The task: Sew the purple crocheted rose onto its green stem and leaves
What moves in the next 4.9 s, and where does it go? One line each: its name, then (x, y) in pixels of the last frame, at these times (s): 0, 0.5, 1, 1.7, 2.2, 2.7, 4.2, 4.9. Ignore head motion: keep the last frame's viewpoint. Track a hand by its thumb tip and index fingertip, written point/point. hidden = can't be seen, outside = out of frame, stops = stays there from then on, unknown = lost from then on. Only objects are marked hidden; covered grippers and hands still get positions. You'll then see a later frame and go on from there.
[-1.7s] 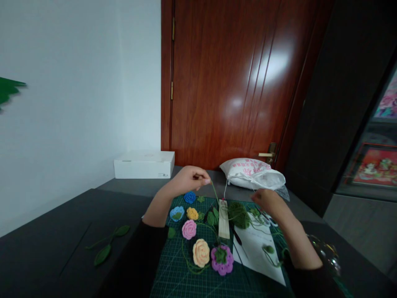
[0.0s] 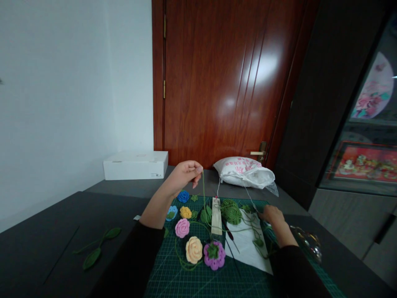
scissors with pale blue handles: (261, 204) (269, 176) (215, 199) (214, 225) (212, 221) (203, 219) (208, 186) (215, 182)
strand of green yarn: (204, 189) (201, 182) (187, 178) (184, 180) (182, 182) (187, 178) (205, 188) (201, 167)
left hand: (206, 169)/(202, 174) (195, 155)/(192, 163) (176, 149)/(174, 154) (160, 146)/(160, 150) (161, 146)/(161, 151) (177, 149)/(177, 155) (209, 176)/(205, 178) (199, 168)/(197, 171)

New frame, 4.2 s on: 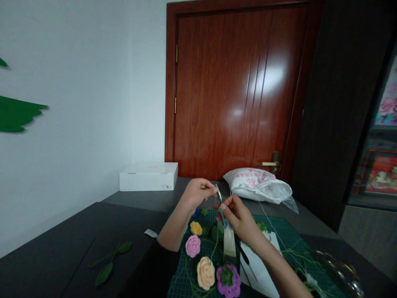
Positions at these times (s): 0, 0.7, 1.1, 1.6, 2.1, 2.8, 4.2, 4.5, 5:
scissors with pale blue handles: (221, 203) (228, 199) (224, 209) (224, 205) (223, 203) (224, 204) (261, 262) stops
strand of green yarn: (218, 203) (213, 181) (209, 189) (209, 201) (209, 202) (208, 202) (229, 206) (231, 207) (232, 196)
left hand: (221, 190)/(218, 192) (211, 182)/(209, 185) (208, 180)/(205, 182) (218, 183)/(211, 185) (219, 184)/(212, 186) (219, 184)/(212, 185) (236, 199)/(231, 198) (240, 197)/(237, 199) (226, 197)/(225, 199)
right hand: (220, 205)/(226, 209) (228, 203)/(225, 196) (231, 209)/(220, 208) (228, 204)/(221, 204) (222, 209)/(221, 202) (223, 209)/(221, 202) (240, 225)/(244, 223) (231, 199)/(229, 201) (239, 194)/(241, 201)

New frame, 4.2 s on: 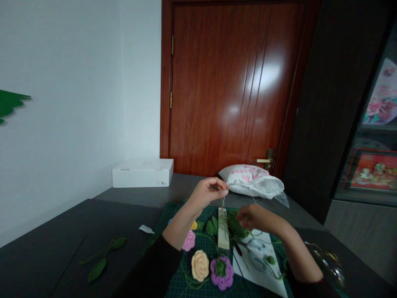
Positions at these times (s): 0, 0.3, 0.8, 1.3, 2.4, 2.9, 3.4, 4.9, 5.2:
strand of green yarn: (224, 201) (226, 202) (227, 191) (232, 215) (235, 209) (236, 228) (238, 260) (239, 193) (239, 193)
silver sewing needle: hidden hidden hidden hidden (217, 204) (222, 179) (228, 188) (234, 191) (234, 191)
left hand: (230, 194)/(226, 193) (234, 192)/(231, 194) (220, 192)/(220, 194) (214, 264)/(231, 265) (224, 206)/(224, 204) (223, 186)/(220, 188) (230, 191)/(228, 193) (237, 195)/(235, 195) (236, 194)/(235, 194)
right hand: (234, 220)/(238, 217) (226, 194)/(224, 196) (233, 189)/(236, 196) (224, 199)/(228, 204) (228, 192)/(230, 198) unknown

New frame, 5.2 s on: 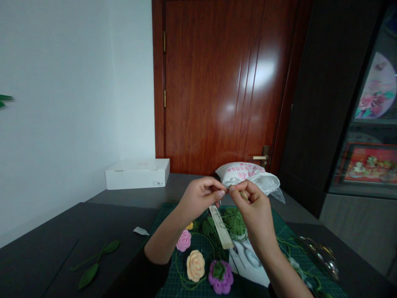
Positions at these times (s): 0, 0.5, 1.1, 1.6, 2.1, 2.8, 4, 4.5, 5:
strand of green yarn: (231, 192) (231, 191) (230, 191) (228, 190) (227, 190) (225, 191) (227, 201) (227, 199) (224, 210)
left hand: (228, 193)/(227, 194) (228, 193)/(226, 193) (227, 193)/(226, 193) (223, 193)/(226, 194) (222, 191)/(224, 194) (224, 195)/(229, 201) (222, 193)/(225, 198) (216, 192)/(220, 198) (217, 196)/(221, 199)
right hand: (231, 188)/(234, 196) (231, 188)/(233, 196) (230, 188)/(232, 195) (229, 187)/(231, 196) (227, 187)/(229, 193) (225, 188)/(225, 182) (226, 189)/(229, 194) (240, 182)/(244, 175) (224, 199)/(222, 201)

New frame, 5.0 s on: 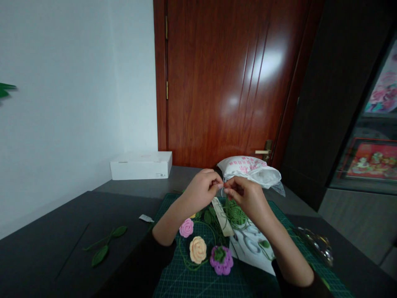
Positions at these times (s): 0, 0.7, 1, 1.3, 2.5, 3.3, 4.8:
purple crocheted rose with green stem: (221, 260) (225, 262) (228, 259) (221, 197) (206, 160) (212, 167) (214, 171)
strand of green yarn: (227, 199) (238, 193) (238, 193) (238, 191) (224, 183) (230, 191) (233, 195)
silver sewing needle: (223, 185) (232, 178) (234, 176) (232, 164) (222, 157) (219, 164) (215, 172)
left hand: (220, 185)/(224, 188) (219, 271)/(233, 257) (220, 265)/(231, 254) (220, 209)/(224, 194) (214, 172)/(214, 166) (217, 174)/(216, 168) (214, 177)/(222, 173)
right hand: (227, 188)/(225, 190) (235, 178)/(235, 182) (236, 178)/(237, 182) (235, 176)/(233, 177) (220, 170)/(222, 168) (221, 173)/(222, 177) (221, 174)/(221, 177)

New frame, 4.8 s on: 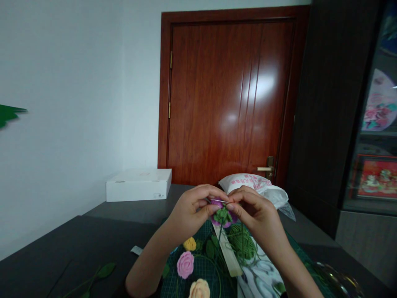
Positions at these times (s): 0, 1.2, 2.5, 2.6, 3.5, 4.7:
purple crocheted rose with green stem: (223, 213) (222, 202) (221, 191) (220, 191) (222, 200) (227, 208)
strand of green yarn: (242, 232) (240, 233) (260, 248) (262, 252) (258, 247) (263, 242)
silver sewing needle: (220, 201) (222, 191) (229, 195) (230, 194) (231, 201) (232, 205)
left hand: (220, 208)/(228, 203) (216, 205)/(216, 208) (215, 195)/(212, 197) (214, 196)/(211, 197) (217, 201)/(213, 202) (223, 205)/(217, 205)
right hand: (226, 204)/(227, 207) (228, 198)/(228, 203) (245, 199)/(238, 199) (246, 199)/(238, 199) (252, 200)/(242, 198) (254, 199)/(242, 202)

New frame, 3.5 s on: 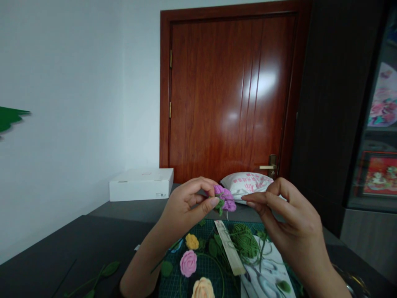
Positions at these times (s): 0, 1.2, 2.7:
purple crocheted rose with green stem: (224, 199) (229, 207) (230, 214)
silver sewing needle: (234, 199) (235, 204) (236, 208)
left hand: (219, 200)/(215, 202) (226, 204)/(220, 205) (227, 210)/(220, 210)
right hand: (255, 199)/(244, 197) (257, 197)/(245, 201) (251, 200)/(241, 205)

